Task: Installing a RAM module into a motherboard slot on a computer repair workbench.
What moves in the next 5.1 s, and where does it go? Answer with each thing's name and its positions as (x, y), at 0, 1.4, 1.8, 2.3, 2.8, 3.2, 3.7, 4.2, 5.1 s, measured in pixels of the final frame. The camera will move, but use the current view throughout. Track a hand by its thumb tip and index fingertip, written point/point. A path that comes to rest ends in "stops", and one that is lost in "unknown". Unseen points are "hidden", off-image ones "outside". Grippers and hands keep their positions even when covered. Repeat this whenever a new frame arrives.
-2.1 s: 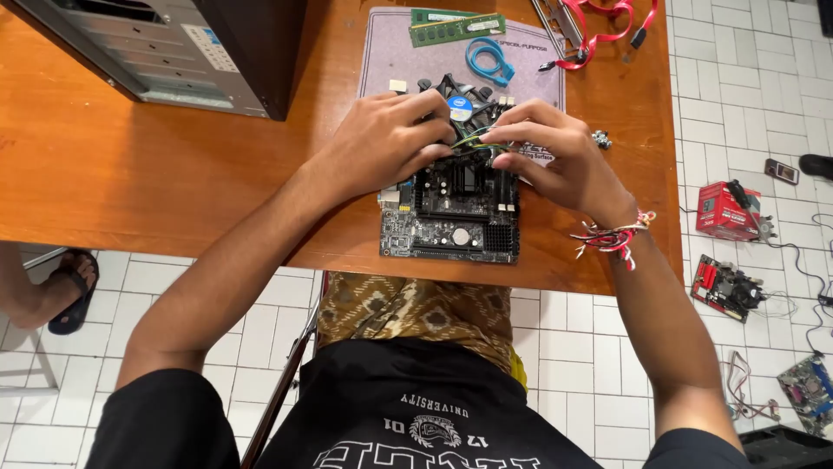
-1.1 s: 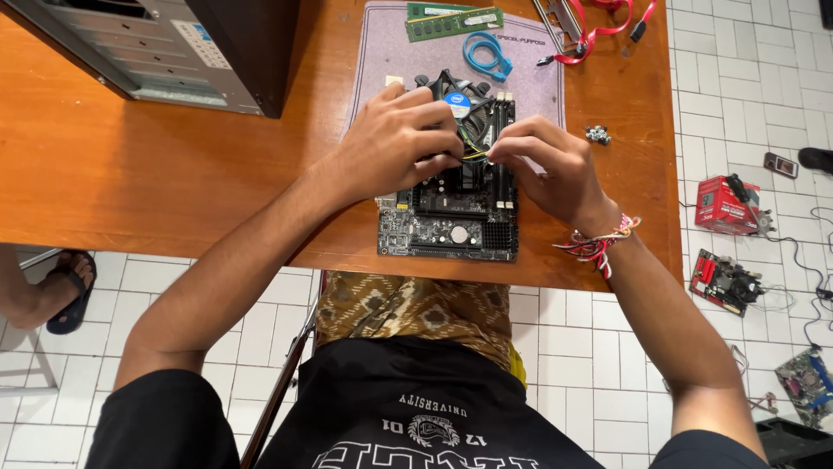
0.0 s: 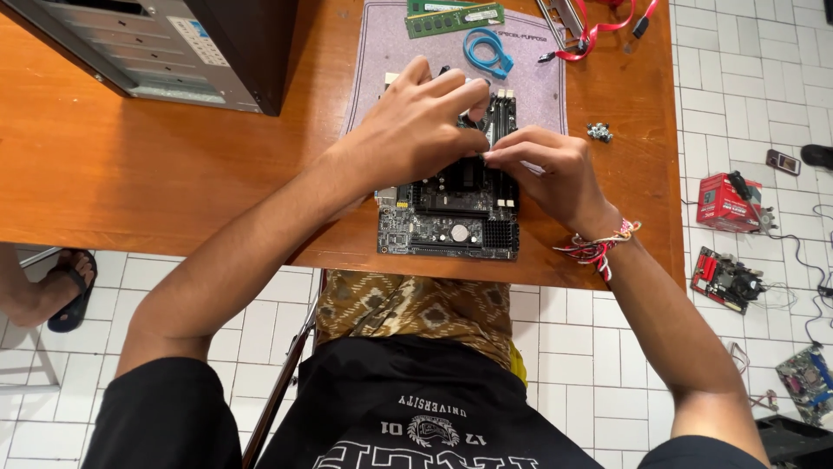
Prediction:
left hand: (477, 154)/(476, 150) (494, 163)/(470, 151) (478, 155)/(465, 161) (477, 159)/(460, 166) (463, 175)/(467, 158) (468, 177)/(472, 159) (474, 169)/(466, 160) (472, 168)/(470, 160) (476, 158)/(472, 162)
right hand: (494, 162)/(489, 162) (491, 178)/(498, 152) (490, 166)/(495, 156) (515, 142)/(501, 146) (492, 149)/(497, 124) (499, 142)/(490, 111) (489, 138)/(489, 130) (496, 147)/(495, 136) (506, 148)/(493, 142)

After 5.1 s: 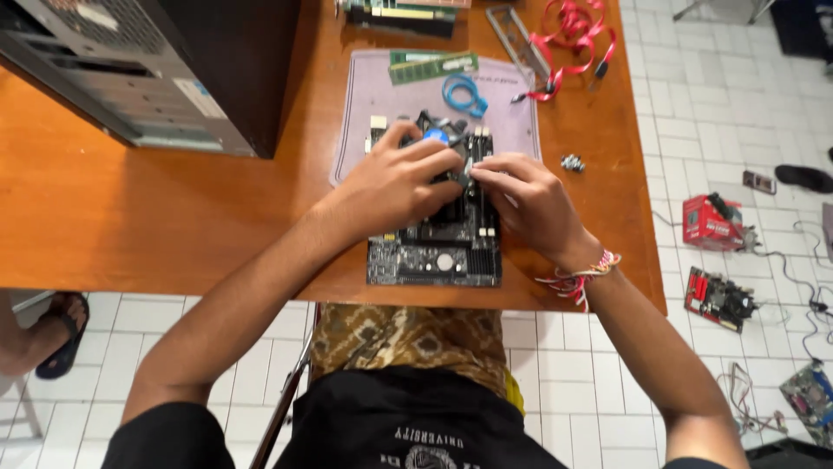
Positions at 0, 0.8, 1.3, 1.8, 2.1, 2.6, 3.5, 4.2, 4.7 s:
green RAM stick: (433, 69) (429, 67) (429, 60) (461, 33) (512, 80) (501, 88) (447, 75) stops
yellow-green CPU fan cable: (466, 179) (429, 187) stops
left hand: (456, 192)/(453, 196) (404, 141)/(415, 107) (426, 201)/(450, 98) (428, 201)/(453, 99) (430, 195)/(451, 96) (426, 211)/(445, 103) (408, 201)/(443, 102) (402, 210)/(415, 93) (400, 219)/(416, 94)
right hand: (484, 182)/(472, 177) (457, 67)/(443, 48) (451, 66)/(455, 59) (503, 44)/(491, 34) (523, 118)/(522, 93) (516, 121)/(516, 85) (494, 83)/(483, 73) (492, 140)/(466, 129) (487, 136)/(466, 126)

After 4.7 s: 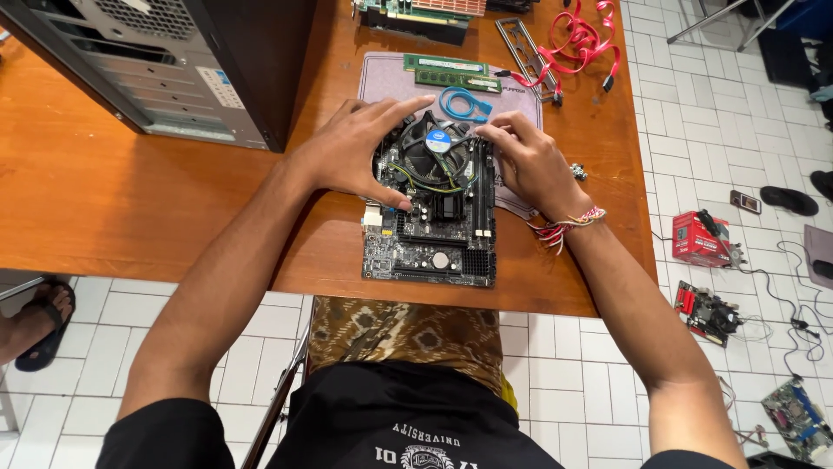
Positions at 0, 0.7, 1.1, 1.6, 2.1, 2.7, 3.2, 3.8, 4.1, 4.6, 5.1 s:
left hand: (410, 218)/(431, 96) (411, 215)/(423, 98) (412, 213)/(423, 96) (413, 211)/(420, 94) (410, 214)/(420, 95) (410, 214)/(421, 98) (411, 214)/(421, 100) (410, 214)/(416, 101) stops
right hand: (497, 141)/(476, 131) (503, 140)/(482, 129) (509, 147)/(486, 138) (506, 149)/(490, 141) (507, 146)/(488, 133) (516, 169)/(488, 166) (510, 250)/(481, 229) (497, 247)/(474, 241) stops

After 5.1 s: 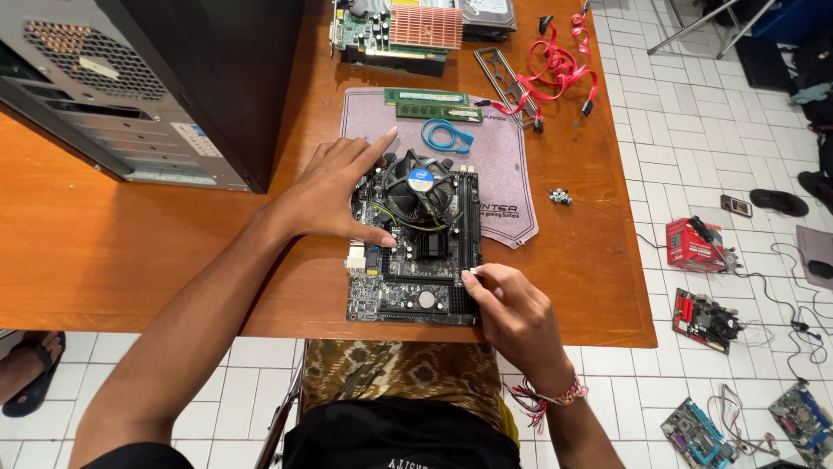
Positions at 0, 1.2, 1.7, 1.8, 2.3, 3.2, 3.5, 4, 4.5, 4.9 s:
green RAM stick: (439, 112) (439, 112) (439, 112) (439, 112) (439, 112) (437, 110) (441, 102) (479, 97) (476, 148) (454, 176)
left hand: (392, 249)/(392, 137) (394, 249)/(393, 139) (394, 249)/(388, 141) (393, 249)/(386, 139) (393, 248)/(387, 140) (381, 202)/(386, 118) (383, 198)/(386, 119) (387, 183)/(390, 124) (406, 180)/(410, 142) (413, 169)/(424, 152)
right hand: (489, 285)/(461, 278) (495, 280)/(470, 272) (494, 279)/(469, 273) (494, 280)/(469, 278) (492, 278)/(472, 282) (469, 124)/(463, 111) (472, 100)/(476, 100) (509, 129)/(508, 128) (505, 179)/(503, 173) (491, 195)/(484, 191)

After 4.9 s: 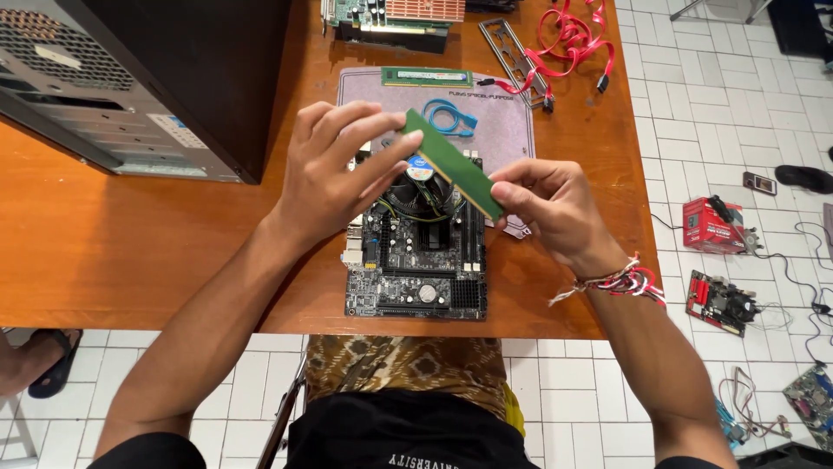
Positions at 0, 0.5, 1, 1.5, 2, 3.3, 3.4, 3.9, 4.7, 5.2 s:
green RAM stick: (453, 165) (462, 183) (477, 153) (479, 164) (482, 168) (467, 188) (467, 188) (473, 182) (479, 185) (507, 197)
left hand: (409, 159)/(420, 139) (398, 164)/(402, 167) (427, 202)/(428, 189) (434, 210)/(433, 197) (436, 212)/(436, 200) (409, 173)/(389, 161) (408, 173)/(388, 161) (412, 179)/(400, 161) (429, 197)/(430, 195) (424, 186)/(424, 163)
right hand: (496, 184)/(488, 180) (534, 187)/(499, 197) (488, 187)/(482, 158) (478, 182)/(480, 173) (481, 183)/(481, 174) (465, 206)/(468, 229) (465, 206)/(468, 229) (472, 200)/(472, 219) (482, 186)/(478, 182) (503, 193)/(509, 183)

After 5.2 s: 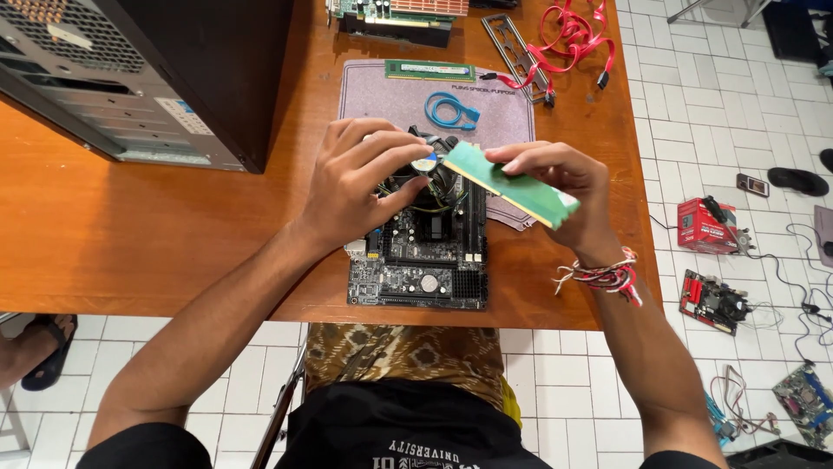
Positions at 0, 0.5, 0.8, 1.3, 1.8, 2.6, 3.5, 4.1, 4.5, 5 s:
green RAM stick: (510, 185) (467, 198) (461, 197) (457, 194) (457, 193) (488, 164) (487, 162) (486, 164) (483, 166) (476, 171)
left hand: (427, 175)/(428, 152) (441, 191)/(437, 136) (435, 186)/(445, 151) (431, 183)/(444, 149) (434, 185)/(443, 148) (397, 167)/(397, 159) (378, 184)/(378, 184) (366, 202)/(368, 195) (368, 201)/(371, 197) (384, 203)/(379, 196)
right hand: (505, 183)/(511, 173) (479, 192)/(476, 195) (474, 195)/(469, 196) (470, 195)/(464, 194) (472, 194)/(466, 192) (491, 165)/(489, 162) (496, 163)/(489, 165) (495, 163)/(488, 163) (492, 166)/(484, 169) (486, 172)/(479, 175)

